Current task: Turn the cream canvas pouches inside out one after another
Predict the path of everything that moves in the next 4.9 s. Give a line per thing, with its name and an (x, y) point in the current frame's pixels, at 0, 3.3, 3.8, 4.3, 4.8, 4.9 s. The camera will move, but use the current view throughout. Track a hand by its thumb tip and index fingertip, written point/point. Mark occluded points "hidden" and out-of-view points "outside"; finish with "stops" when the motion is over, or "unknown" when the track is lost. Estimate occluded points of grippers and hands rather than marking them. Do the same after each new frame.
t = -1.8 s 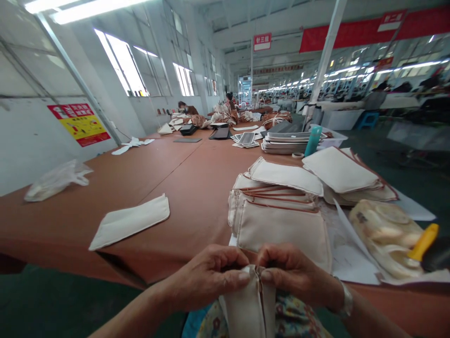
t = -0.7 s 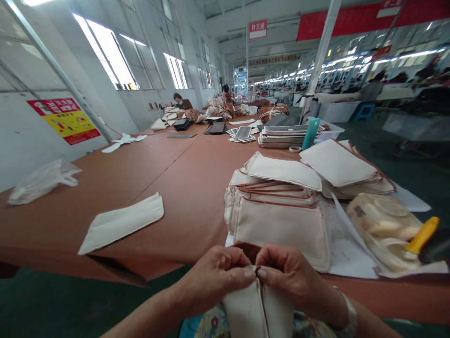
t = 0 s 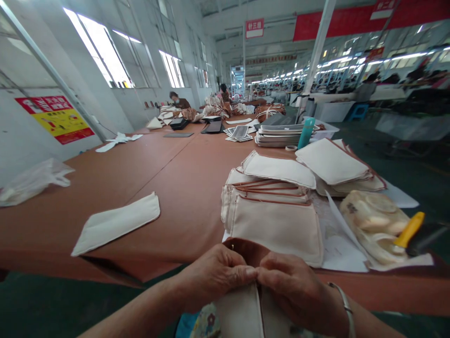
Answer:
cream canvas pouch with brown trim: (253, 302) (339, 153) stops
cream canvas pouch with brown trim: (276, 229) (239, 276) (220, 295) (226, 316) (240, 311) (241, 312)
right hand: (267, 283)/(261, 293) (245, 271)/(249, 279) (238, 266)/(237, 271) (246, 288)/(234, 293) (252, 284)/(255, 291) (251, 277)/(255, 291)

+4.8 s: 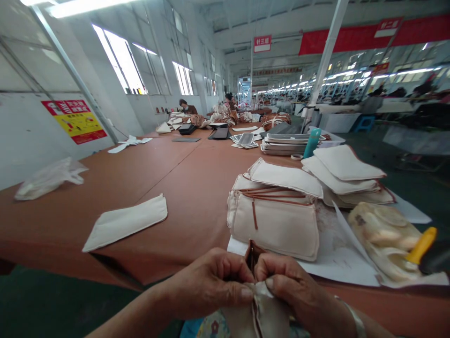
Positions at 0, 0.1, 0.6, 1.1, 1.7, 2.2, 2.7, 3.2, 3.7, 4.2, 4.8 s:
cream canvas pouch with brown trim: (256, 308) (257, 308) (259, 308) (256, 309) (257, 320) (263, 323) (267, 319) (262, 318) (270, 322) (279, 326) (269, 331)
left hand: (257, 297)/(251, 300) (260, 294)/(252, 299) (261, 287)/(251, 296) (257, 292)/(247, 300) (267, 301)/(256, 305) (262, 307)/(254, 308) (269, 323)/(251, 307) (251, 293)/(254, 306) (248, 290)/(255, 299) (250, 306)/(256, 312) (267, 308)/(246, 318)
right hand: (265, 284)/(268, 292) (265, 277)/(268, 292) (258, 286)/(265, 295) (260, 287)/(259, 293) (277, 309)/(270, 309) (279, 310)/(282, 317) (264, 295)/(273, 304) (274, 290)/(280, 302) (269, 284)/(261, 300) (272, 300)/(273, 309) (273, 307)/(274, 311)

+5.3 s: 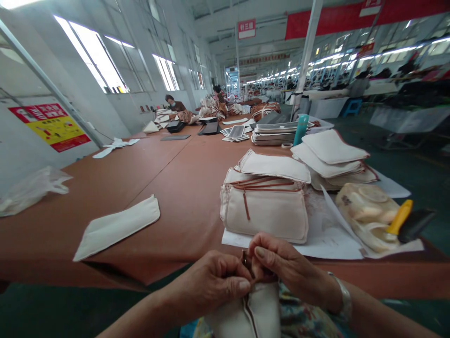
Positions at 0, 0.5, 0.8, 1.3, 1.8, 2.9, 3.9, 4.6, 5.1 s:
left hand: (258, 282)/(253, 298) (253, 282)/(252, 290) (258, 291)/(253, 292) (244, 297)/(246, 298) (248, 307)/(240, 307) (241, 295)/(234, 300) (244, 294)/(235, 300) (257, 291)/(246, 311) (246, 265)/(242, 300)
right hand: (255, 253)/(255, 264) (265, 281)/(257, 290) (265, 282)/(252, 283) (262, 284)/(258, 298) (269, 246)/(264, 255) (249, 279)/(250, 289) (258, 280)/(251, 287) (251, 289)/(254, 287) (261, 288)/(253, 298)

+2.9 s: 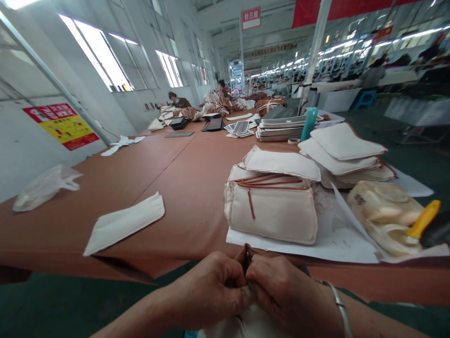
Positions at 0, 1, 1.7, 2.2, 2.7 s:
cream canvas pouch with brown trim: (245, 317) (247, 321) (250, 321) (246, 322) (260, 323)
left hand: (246, 304)/(239, 309) (249, 303)/(239, 309) (263, 300)/(252, 320) (252, 272)/(247, 309) (254, 305)/(243, 321)
right hand: (255, 285)/(255, 297) (264, 287)/(257, 295) (257, 296)/(260, 295) (268, 298)/(260, 309) (265, 274)/(262, 293)

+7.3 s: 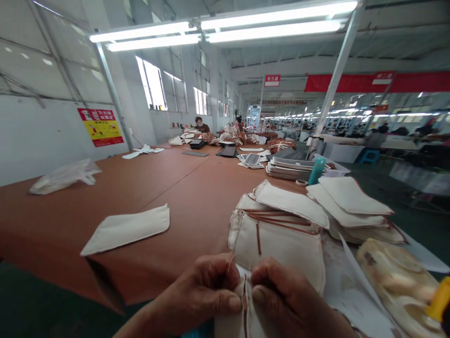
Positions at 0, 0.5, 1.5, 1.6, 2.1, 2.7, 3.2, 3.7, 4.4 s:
cream canvas pouch with brown trim: (243, 310) (250, 330) outside outside outside outside outside outside outside
left hand: (243, 308)/(230, 299) (249, 293)/(248, 308) (267, 300)/(258, 319) (268, 299)/(257, 318) (267, 296)/(258, 309) (267, 309)/(254, 313) (262, 313)/(263, 317) (269, 306)/(256, 315) (273, 312)/(266, 322)
right hand: (258, 295)/(259, 295) (261, 298)/(264, 311) (270, 309)/(266, 318) (269, 308)/(267, 316) (261, 297)/(268, 304) (263, 298)/(267, 307) (276, 317)/(269, 326) (280, 283)/(277, 313) (280, 298)/(281, 321)

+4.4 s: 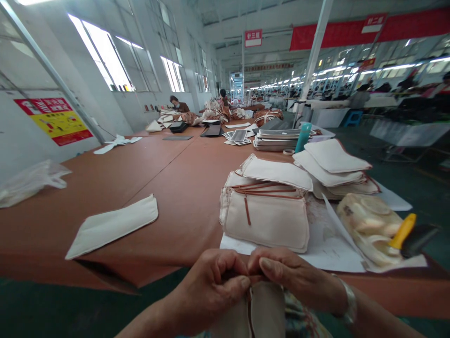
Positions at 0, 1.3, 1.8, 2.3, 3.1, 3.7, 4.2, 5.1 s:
cream canvas pouch with brown trim: (253, 308) (254, 305) (215, 261) (318, 155) stops
cream canvas pouch with brown zipper pull: (265, 220) (265, 220) (265, 220) (265, 220) (257, 224) (260, 230) (114, 269) (234, 293)
right hand: (257, 270)/(260, 289) (258, 282)/(266, 295) (249, 270)/(244, 266) (317, 188)/(319, 190) (299, 221)/(298, 223) (290, 202)/(292, 203) (292, 202)/(295, 197) (253, 280)/(247, 282)

